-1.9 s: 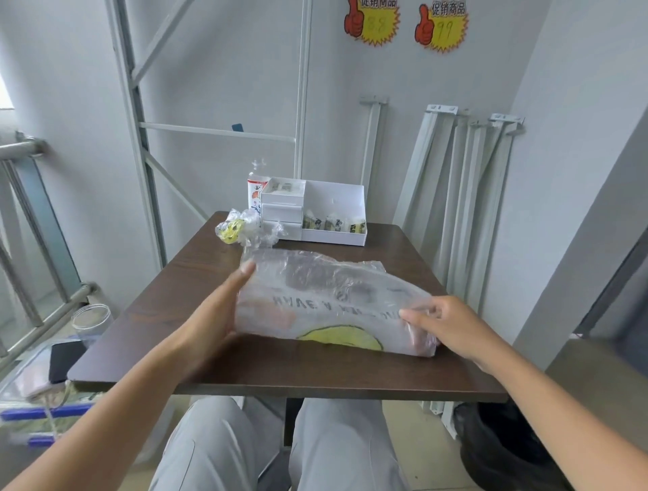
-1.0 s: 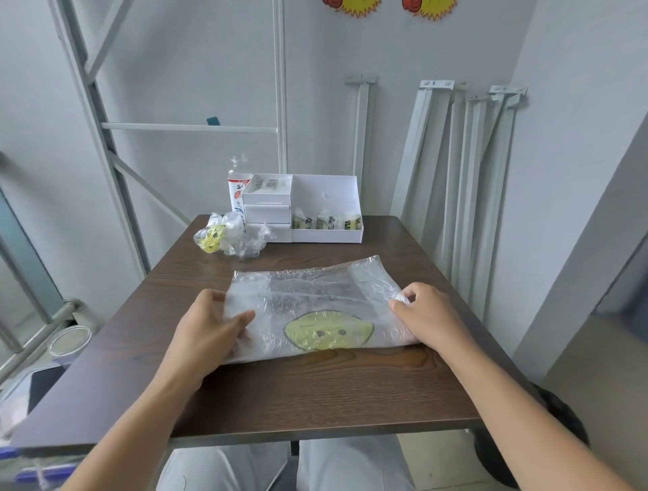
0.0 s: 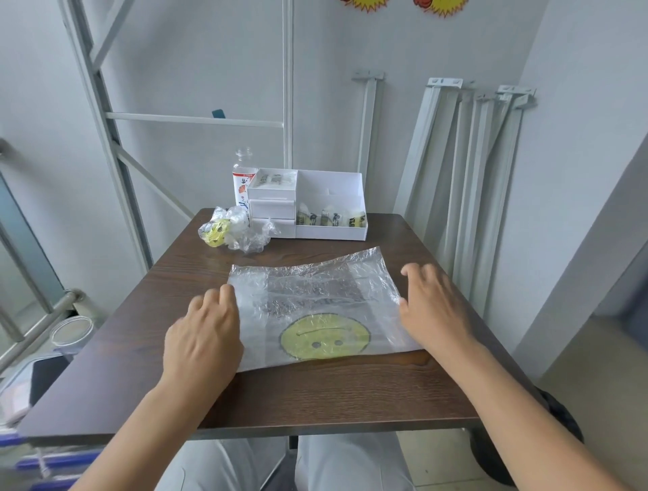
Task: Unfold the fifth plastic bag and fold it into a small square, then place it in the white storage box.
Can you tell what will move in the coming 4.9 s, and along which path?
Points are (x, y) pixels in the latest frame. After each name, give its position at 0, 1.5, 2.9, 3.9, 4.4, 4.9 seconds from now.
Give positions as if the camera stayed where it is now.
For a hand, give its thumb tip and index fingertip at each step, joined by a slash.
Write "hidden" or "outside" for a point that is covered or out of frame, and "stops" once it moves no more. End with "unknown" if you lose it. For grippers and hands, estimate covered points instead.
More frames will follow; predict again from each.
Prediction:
translucent plastic bag with yellow smiley: (318, 310) (348, 304) (356, 319) (334, 270) (315, 347) (306, 346)
left hand: (216, 332)/(225, 318) (332, 302)/(348, 286) (280, 337)/(313, 320) (313, 231)/(320, 238) (265, 299)/(254, 265) (247, 455)/(284, 343)
right hand: (410, 295)/(408, 275) (373, 287)/(388, 263) (404, 344)/(405, 318) (439, 270)/(405, 245) (384, 298)/(389, 267) (364, 443)/(340, 352)

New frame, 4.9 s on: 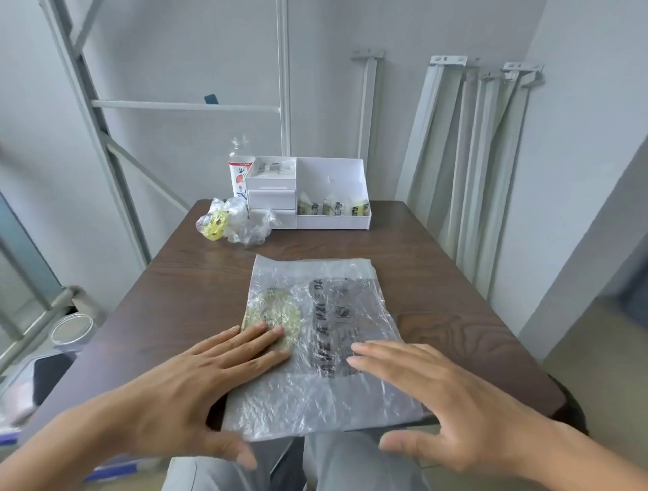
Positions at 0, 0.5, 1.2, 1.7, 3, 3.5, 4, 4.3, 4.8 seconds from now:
translucent plastic bag with yellow smiley: (316, 344) (314, 351) (298, 298) (287, 289) (276, 299) (271, 303) (272, 309) (287, 306) (287, 319)
left hand: (258, 459)/(292, 342) (245, 372)/(281, 349) (252, 300)/(250, 312) (226, 297)/(218, 284) (220, 298)/(202, 296) (231, 293)/(222, 272) (254, 296)/(251, 268) (257, 297)/(262, 267) (235, 318)/(245, 296)
right hand: (381, 444)/(352, 351) (400, 423)/(372, 342) (340, 279)/(368, 310) (340, 273)/(347, 300) (335, 283)/(335, 268) (303, 269)/(292, 254) (274, 287)/(286, 258) (308, 280)/(314, 255) (320, 278)/(313, 252)

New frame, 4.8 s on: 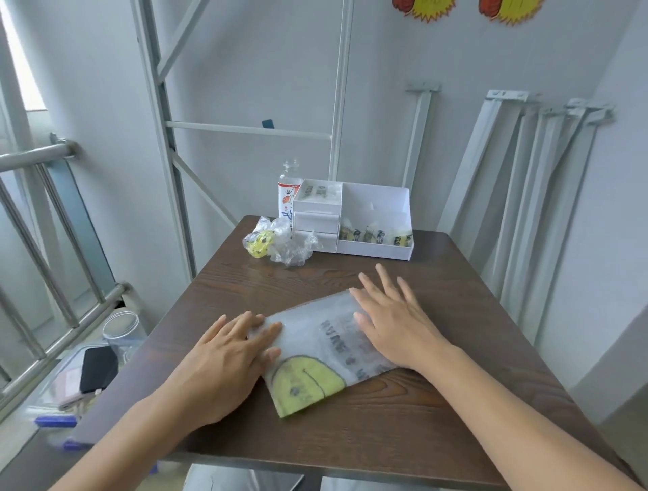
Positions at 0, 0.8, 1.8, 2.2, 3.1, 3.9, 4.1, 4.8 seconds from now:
translucent plastic bag with yellow smiley: (322, 347) (329, 407) (322, 354) (324, 345) (323, 362) (336, 332) (342, 336) (339, 338)
left hand: (275, 342)/(284, 318) (264, 445)/(321, 398) (290, 347)/(275, 338) (321, 367)/(341, 349) (302, 357)/(303, 316) (315, 360)/(331, 358) (316, 364)/(330, 343) (288, 354)/(323, 342)
right hand: (358, 308)/(353, 281) (377, 470)/(357, 405) (365, 328)/(380, 326) (356, 355)/(344, 337) (354, 360)/(342, 326) (360, 357)/(364, 339) (360, 360)/(365, 344) (372, 356)/(354, 347)

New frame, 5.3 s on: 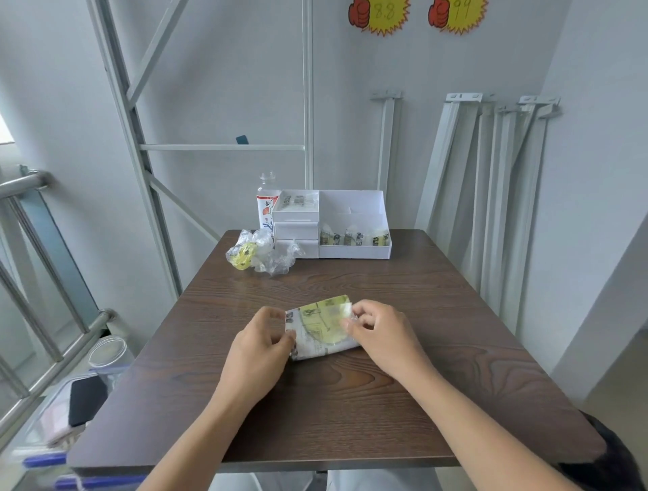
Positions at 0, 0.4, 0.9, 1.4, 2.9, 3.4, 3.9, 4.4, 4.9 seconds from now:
translucent plastic bag with yellow smiley: (320, 327) (315, 336) (320, 349) (315, 343) (325, 373) (327, 382) (341, 381) (332, 305) (345, 196)
left hand: (291, 326)/(288, 317) (285, 321)/(277, 314) (298, 351)/(333, 336) (309, 366)/(313, 328) (306, 348)/(282, 393) (316, 362)/(311, 347) (327, 393)/(343, 372) (334, 301)/(329, 296) (326, 263)/(326, 260)
right hand: (345, 318)/(349, 324) (344, 322)/(335, 313) (341, 333)/(322, 336) (330, 362)/(316, 324) (338, 349)/(350, 345) (338, 354)/(347, 359) (344, 354)/(345, 370) (345, 303)/(343, 298) (356, 201)/(354, 199)

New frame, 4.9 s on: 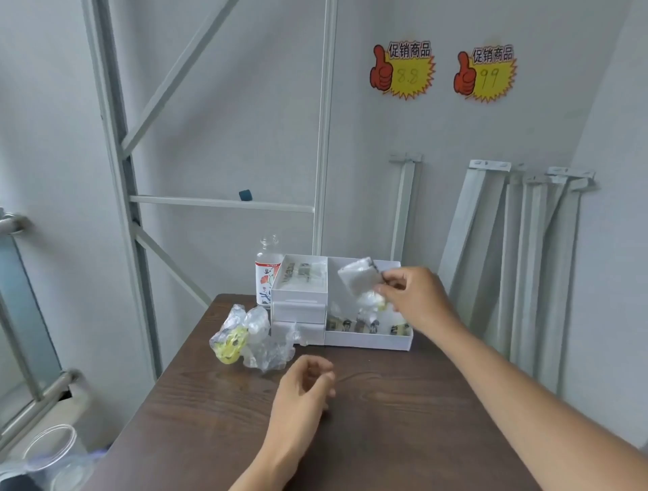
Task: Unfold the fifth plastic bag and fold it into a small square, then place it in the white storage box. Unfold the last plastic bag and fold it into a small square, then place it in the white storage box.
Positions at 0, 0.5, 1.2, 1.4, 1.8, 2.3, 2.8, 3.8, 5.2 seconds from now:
translucent plastic bag with yellow smiley: (362, 283) (348, 301) (349, 309) stops
translucent plastic bag with yellow smiley: (253, 339) (253, 339) (253, 339) (262, 340) (277, 379) (291, 385) (278, 371) (272, 375) (351, 423)
left hand: (334, 373)/(336, 369) (341, 387)/(347, 388) (259, 346)/(260, 330) (256, 358)/(249, 325) (252, 393)/(249, 383) (279, 402)/(286, 405) (296, 401)/(299, 381) (213, 375)/(227, 380) (174, 381)/(183, 387)
right hand: (374, 287)/(372, 284) (366, 295)/(365, 299) (361, 281)/(348, 288) (350, 315)/(329, 320) (290, 398)/(314, 367) (283, 416)/(294, 394) (299, 412)/(297, 385) (351, 398)/(392, 345) (426, 412)/(428, 427)

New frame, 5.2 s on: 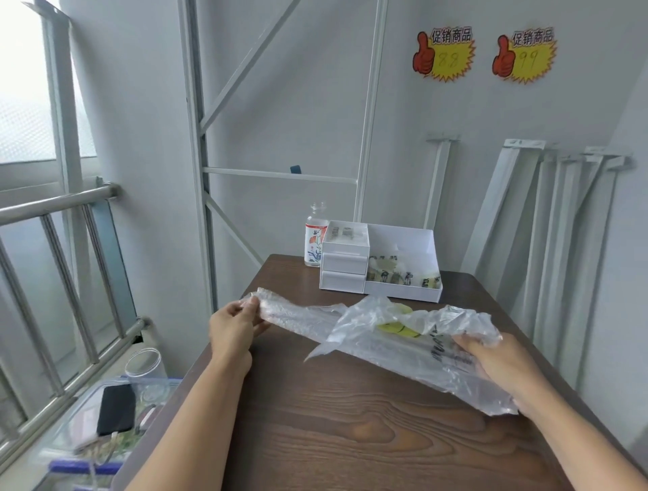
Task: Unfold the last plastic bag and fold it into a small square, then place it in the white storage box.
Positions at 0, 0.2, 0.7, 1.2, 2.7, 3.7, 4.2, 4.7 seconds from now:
translucent plastic bag with yellow smiley: (390, 339) (396, 342) (402, 349) (401, 350) (405, 368) (384, 376) (372, 375) (377, 384)
left hand: (254, 299)/(260, 304) (254, 299)/(261, 303) (287, 299)/(283, 302) (267, 290)/(258, 312) (291, 282)/(283, 277) (240, 278)/(253, 274) (437, 413)/(454, 401) (451, 466)/(470, 418)
right hand: (452, 333)/(454, 345) (459, 334)/(466, 352) (472, 345)/(484, 364) (483, 342)/(481, 347) (493, 314)/(492, 323) (484, 325)/(494, 358) (419, 348)/(409, 347) (424, 347)/(414, 319)

